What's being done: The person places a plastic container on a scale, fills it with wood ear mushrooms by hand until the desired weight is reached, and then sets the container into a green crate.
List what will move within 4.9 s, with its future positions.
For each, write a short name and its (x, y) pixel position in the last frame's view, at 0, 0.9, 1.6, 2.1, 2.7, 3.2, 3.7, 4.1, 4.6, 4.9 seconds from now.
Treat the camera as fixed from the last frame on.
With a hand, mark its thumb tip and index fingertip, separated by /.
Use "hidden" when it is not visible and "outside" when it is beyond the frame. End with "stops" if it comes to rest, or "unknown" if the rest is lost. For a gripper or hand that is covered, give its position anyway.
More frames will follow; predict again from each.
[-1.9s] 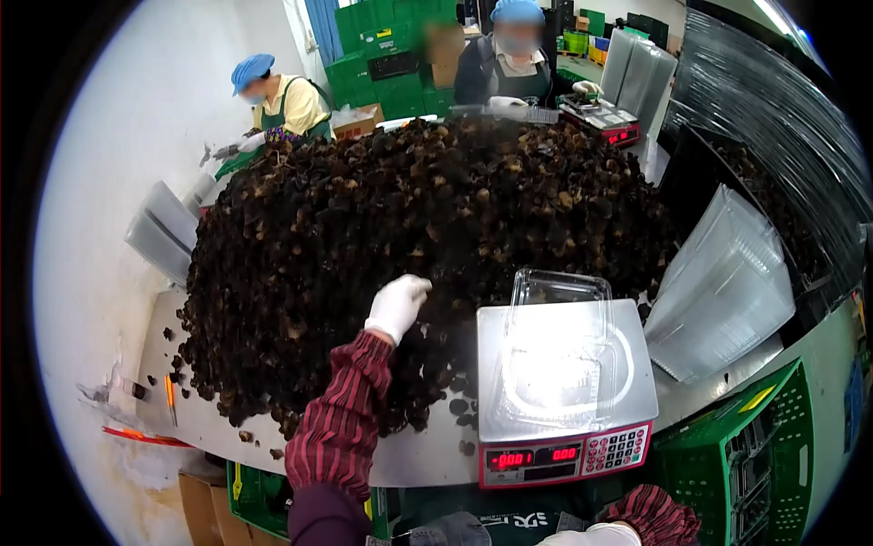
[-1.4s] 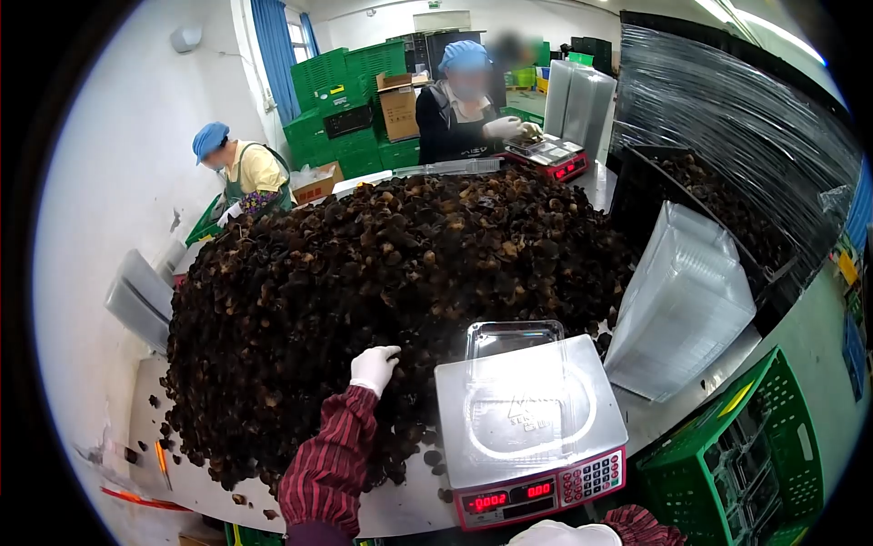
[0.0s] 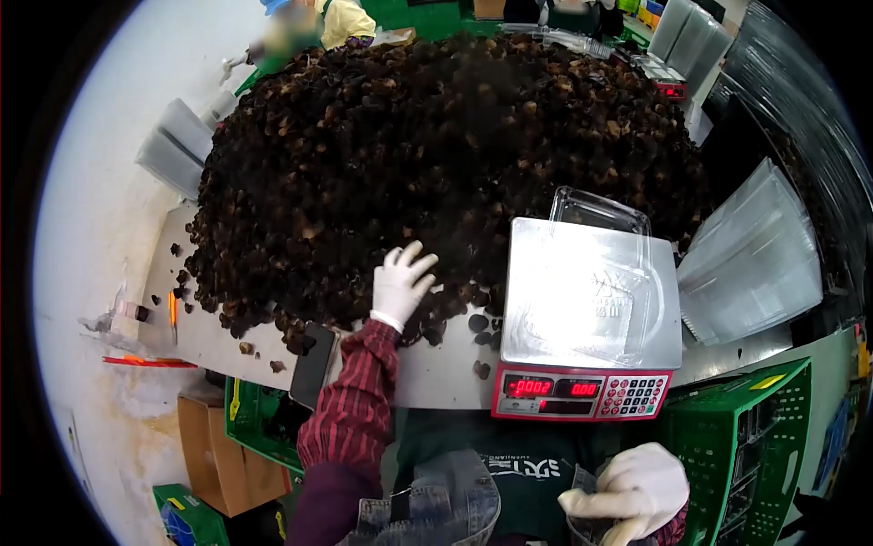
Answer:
handful of wood ear mushrooms: hidden hidden hidden (420, 282) (594, 312) (582, 314) stops
left hand: (432, 279)/(432, 256) (402, 320)/(397, 317) (417, 277)/(403, 243) (425, 277)/(422, 275) (603, 346)/(622, 313) (475, 218)/(471, 216) (234, 361)/(226, 353) (547, 313)/(548, 296) (539, 280)/(546, 251) (495, 291)/(506, 274)
right hand: outside/(571, 504) (609, 463)/(602, 449) (624, 439)/(602, 434) (660, 336)/(675, 324) (626, 328)/(636, 311) (656, 328)/(657, 321) (619, 306)/(627, 303) (598, 296)/(603, 295) (587, 291)/(588, 283) (591, 283)/(577, 295)

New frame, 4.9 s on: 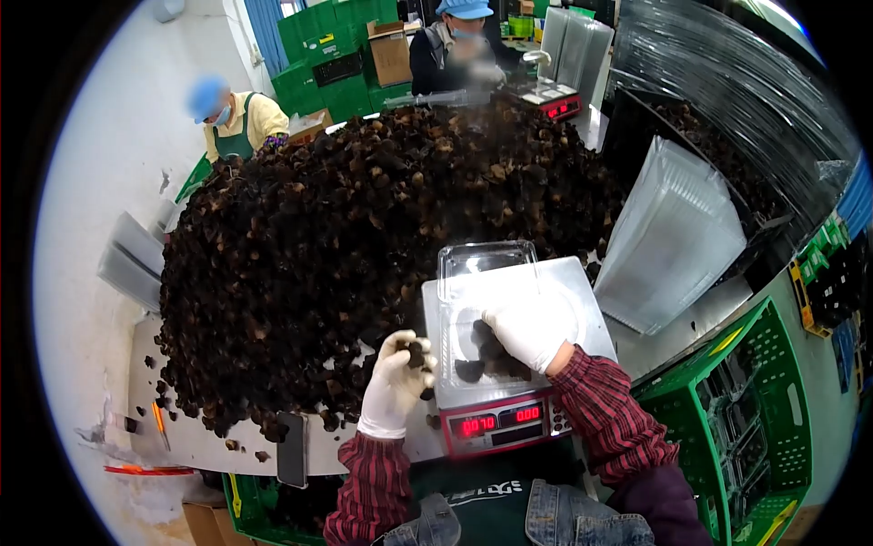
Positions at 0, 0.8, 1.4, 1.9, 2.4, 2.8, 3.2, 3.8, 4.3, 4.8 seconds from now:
handful of wood ear mushrooms: hidden hidden hidden hidden hidden hidden hidden hidden (348, 370) (495, 355)
left hand: (404, 352)/(410, 335) (304, 445)/(300, 438) (450, 359)/(467, 340) (458, 340)/(461, 316) (446, 358)/(454, 341) (448, 365)/(451, 351) (439, 352)/(446, 338) (341, 352)/(322, 330) (354, 376)/(351, 366) (510, 357)/(518, 337)
right hand: (492, 322)/(486, 335) (547, 357)/(549, 348) (514, 366)/(528, 366) (536, 334)/(534, 322) (542, 339)/(552, 327) (537, 349)/(547, 341) (541, 346)/(551, 336) (573, 342)/(573, 340) (565, 344)/(565, 342) (539, 333)/(542, 318)

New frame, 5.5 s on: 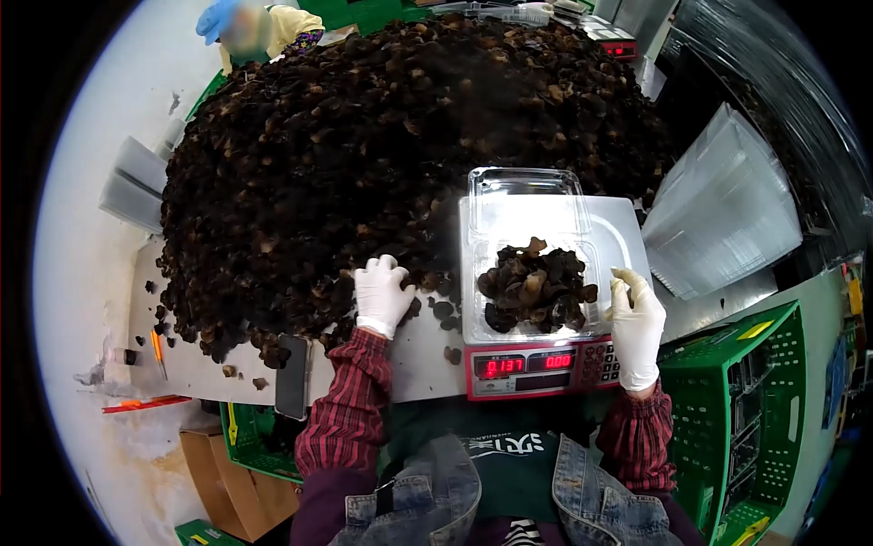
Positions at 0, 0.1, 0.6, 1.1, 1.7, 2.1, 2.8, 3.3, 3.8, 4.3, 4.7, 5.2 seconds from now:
clear plastic clamshell container: (529, 259) (529, 259) (529, 259) (529, 259) (529, 259) (529, 259) (529, 259) (529, 259) (529, 259) (525, 258) (535, 270) (521, 286)
wood ear mushroom piece: hidden hidden hidden (606, 241) (602, 258) (585, 241) hidden hidden hidden hidden hidden hidden
left hand: (410, 285)/(403, 276) (391, 281)/(385, 268) (236, 397)/(224, 377) (392, 301)/(392, 289) (493, 304)/(537, 287) (417, 298)/(421, 282) (486, 325)/(494, 255) (421, 253)/(420, 225) (475, 249)/(484, 229) (472, 201)/(470, 178) (466, 275)/(473, 261) (471, 325)/(456, 308)
right hand: (616, 282)/(617, 271) (622, 281)/(624, 269) (550, 248)/(545, 223) (607, 253)/(610, 245) (618, 266)/(613, 264) (589, 269)/(585, 251) (627, 299)/(632, 283) (619, 302)/(622, 291) (619, 301)/(621, 290) (630, 308)/(630, 300) (638, 310)/(613, 300) (591, 327)/(587, 299)

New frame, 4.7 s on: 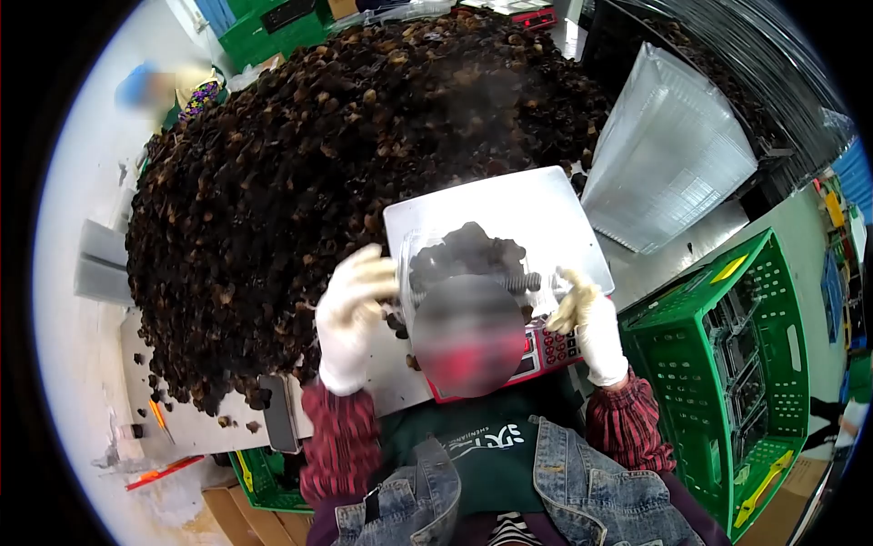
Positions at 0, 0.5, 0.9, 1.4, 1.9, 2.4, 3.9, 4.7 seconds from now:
clear plastic clamshell container: (467, 263) (461, 282) (457, 279) (457, 278) (458, 279) (786, 335) hidden hidden
handful of wood ear mushrooms: (467, 259) (464, 279) (458, 276) (457, 273) (459, 271) (790, 340) hidden hidden
left hand: (384, 289)/(390, 273) (410, 333)/(392, 319) (408, 333)/(389, 321) (343, 325)/(340, 309) (401, 364)/(398, 351) (358, 321)/(352, 313) (357, 322)/(357, 311) (348, 301)/(346, 285)
right hand: (579, 280)/(554, 275) (534, 309)/(527, 280) (535, 305)/(531, 272) (602, 270)/(588, 269) (520, 281)/(524, 275) (813, 369)/(808, 359) (763, 390)/(764, 396) (724, 132)/(727, 143)

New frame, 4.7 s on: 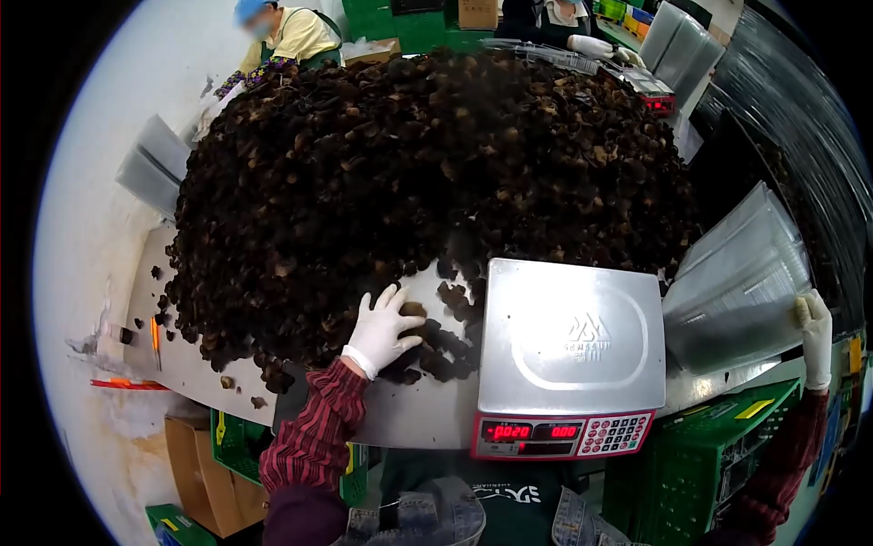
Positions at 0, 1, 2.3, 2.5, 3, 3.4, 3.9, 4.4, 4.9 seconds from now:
clear plastic clamshell container: hidden hidden (598, 298) (572, 327) (575, 328) (575, 328) (569, 329) (555, 323) (553, 324)
handful of wood ear mushrooms: hidden hidden hidden hidden hidden (404, 331) (417, 267) (575, 361) (550, 357)
left hand: (418, 331)/(422, 315) (220, 359)/(222, 347) (438, 370)/(445, 357) (374, 296)/(371, 272) (398, 321)/(401, 302) (407, 341)/(414, 326) (410, 273)/(417, 258) (572, 399)/(610, 374) (464, 333)/(461, 321)
right hand: (800, 298)/(798, 308) (801, 295)/(806, 317) (627, 399)/(621, 398) (574, 421)/(590, 407) (652, 399)/(661, 388) (630, 377)/(641, 365) (620, 371)/(621, 361) (610, 365)/(611, 355) (646, 360)/(646, 352)

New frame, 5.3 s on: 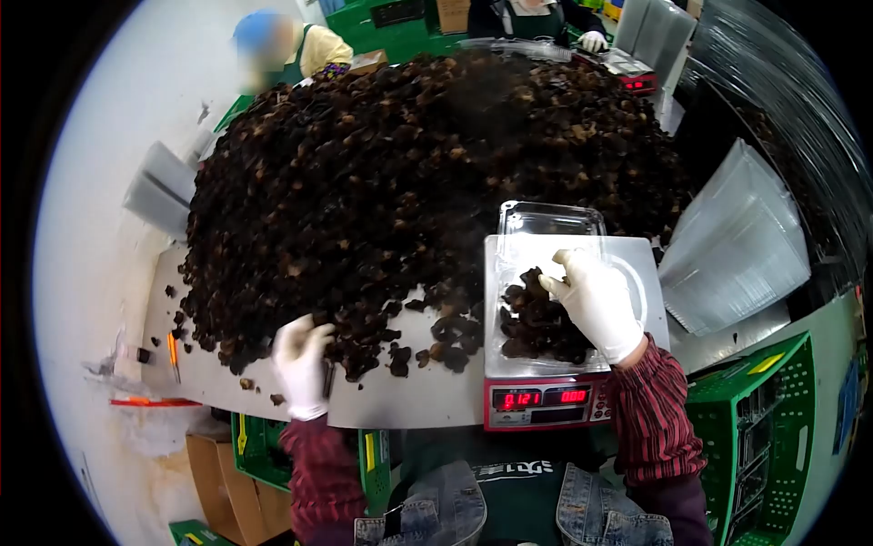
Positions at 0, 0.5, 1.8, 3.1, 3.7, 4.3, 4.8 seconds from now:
clear plastic clamshell container: (548, 289) (548, 289) (548, 289) (547, 325) (786, 426) hidden hidden
handful of wood ear mushrooms: (543, 319) (543, 319) (543, 319) (554, 322) (785, 425) hidden hidden
left hand: (315, 333)/(309, 325) (373, 377)/(365, 349) (430, 293)/(433, 280) (491, 353)/(485, 326) (550, 379)/(553, 343) (441, 280)/(443, 258) (447, 336)/(446, 305)
right hand: (552, 281)/(558, 266) (594, 276)/(596, 270) (646, 339)/(646, 336) (606, 358)/(600, 333) (817, 455)/(821, 435) (792, 411)/(795, 424) (790, 227)/(792, 218)

